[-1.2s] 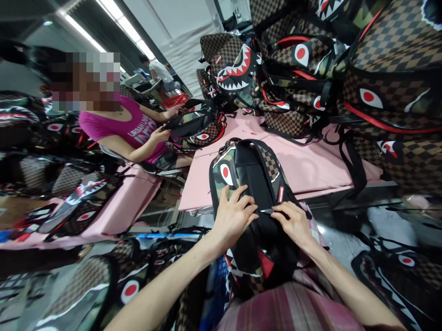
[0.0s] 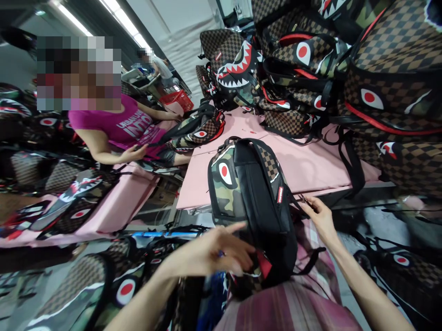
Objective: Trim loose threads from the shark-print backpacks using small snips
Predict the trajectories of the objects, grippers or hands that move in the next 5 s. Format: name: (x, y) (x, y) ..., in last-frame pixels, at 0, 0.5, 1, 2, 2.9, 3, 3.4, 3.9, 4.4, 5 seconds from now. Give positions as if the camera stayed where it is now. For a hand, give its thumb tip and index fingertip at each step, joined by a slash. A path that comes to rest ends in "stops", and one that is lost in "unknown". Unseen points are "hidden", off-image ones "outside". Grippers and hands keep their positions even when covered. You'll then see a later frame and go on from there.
shark-print checkered and camouflage backpack: (253, 210) (241, 231) hidden (174, 141) (52, 149) hidden (115, 166) (153, 190) (152, 210) hidden
small black thread snips: (304, 200) (273, 148) hidden hidden hidden hidden hidden (273, 201) (282, 215) (268, 243)
left hand: (244, 253)/(249, 256) (205, 191)/(220, 192) (177, 164)/(182, 157) (223, 179)/(223, 174) (122, 84)/(150, 86) (129, 21)/(159, 41) (133, 36)/(152, 92) (90, 54)/(143, 106) (72, 83)/(127, 131) (73, 75)/(132, 125)
right hand: (300, 202)/(301, 197) (258, 143)/(263, 148) unknown

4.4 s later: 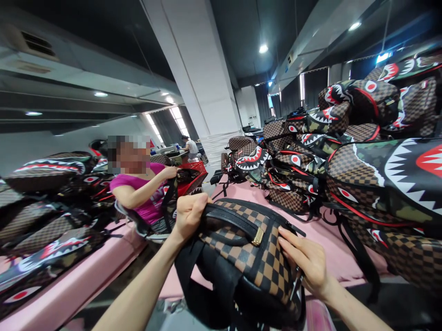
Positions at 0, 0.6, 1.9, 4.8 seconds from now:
small black thread snips: (298, 283) (293, 300) (308, 230) (241, 192)
left hand: (207, 195)/(209, 213) (210, 193)/(213, 210) (210, 205)/(216, 210) (218, 207)/(212, 217)
right hand: (290, 253)/(281, 241) (283, 256)/(270, 248) (307, 231)/(304, 223) (234, 202)/(242, 206)

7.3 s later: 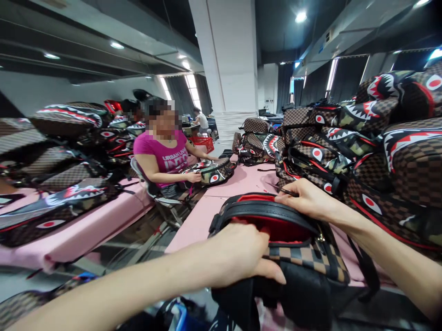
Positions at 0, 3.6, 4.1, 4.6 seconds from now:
shark-print checkered and camouflage backpack: (280, 257) (285, 267) (284, 260) (283, 256)
small black thread snips: (285, 192) (356, 250) hidden hidden
right hand: (275, 200)/(282, 209) (333, 263)/(316, 239) unknown

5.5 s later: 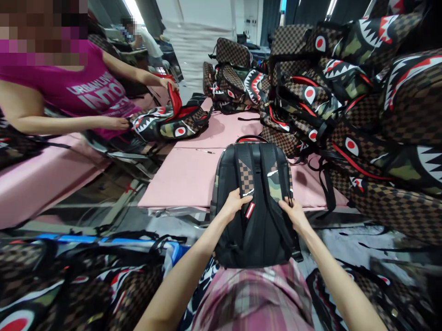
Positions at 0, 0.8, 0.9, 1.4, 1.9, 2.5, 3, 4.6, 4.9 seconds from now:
shark-print checkered and camouflage backpack: (254, 204) (257, 209) (258, 210) (259, 207) (257, 206) (255, 206) (256, 206) (254, 184) (254, 178)
small black thread snips: (290, 200) (299, 212) (301, 212) (304, 213) (302, 213) (268, 219) (275, 223) (293, 169) (291, 157)
left hand: (251, 199)/(249, 193) (249, 199)/(241, 190) (251, 201)/(242, 189) (284, 205)/(279, 211) (246, 221)/(240, 212) (253, 226)/(245, 218) (252, 227)/(245, 220) (254, 132)/(256, 137) (259, 131)/(261, 134)
right hand: (278, 202)/(279, 203) (291, 215)/(288, 217) (292, 215)/(289, 216) (294, 216)/(291, 221) (291, 214)/(287, 213) (273, 217)/(264, 212) (262, 220)/(260, 229) (283, 169)/(281, 171) (280, 158)/(281, 158)

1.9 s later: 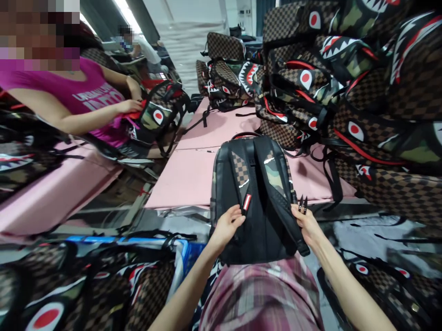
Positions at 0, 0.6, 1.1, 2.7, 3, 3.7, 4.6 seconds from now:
shark-print checkered and camouflage backpack: (256, 200) (249, 201) (251, 201) (252, 179) (252, 172) (254, 173) (256, 185)
small black thread snips: (303, 206) (263, 213) (269, 218) (293, 161) (290, 148) (296, 156) (305, 164)
left hand: (244, 216)/(239, 208) (247, 221)/(240, 214) (247, 222)/(241, 216) (251, 126)/(253, 131) (256, 123)/(258, 127) (269, 128)/(264, 135) (273, 130)/(266, 139)
right hand: (290, 208)/(288, 207) (268, 212)/(259, 207) (256, 215)/(255, 225) (281, 162)/(280, 164) (279, 149)/(280, 150) (290, 155)/(286, 162) (298, 163)/(295, 173)

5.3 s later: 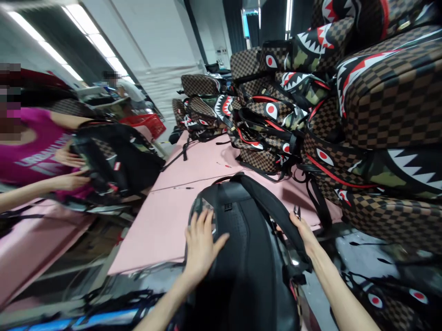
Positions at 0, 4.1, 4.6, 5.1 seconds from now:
shark-print checkered and camouflage backpack: (242, 256) outside stops
drink bottle with teal lid: hidden (219, 290) (180, 305) outside
left hand: (222, 230)/(212, 210) outside/(217, 288) (205, 319)/(195, 267) outside/(218, 304)
right hand: (287, 211)/(280, 220) outside/(231, 277) outside/(138, 294) outside/(204, 255)

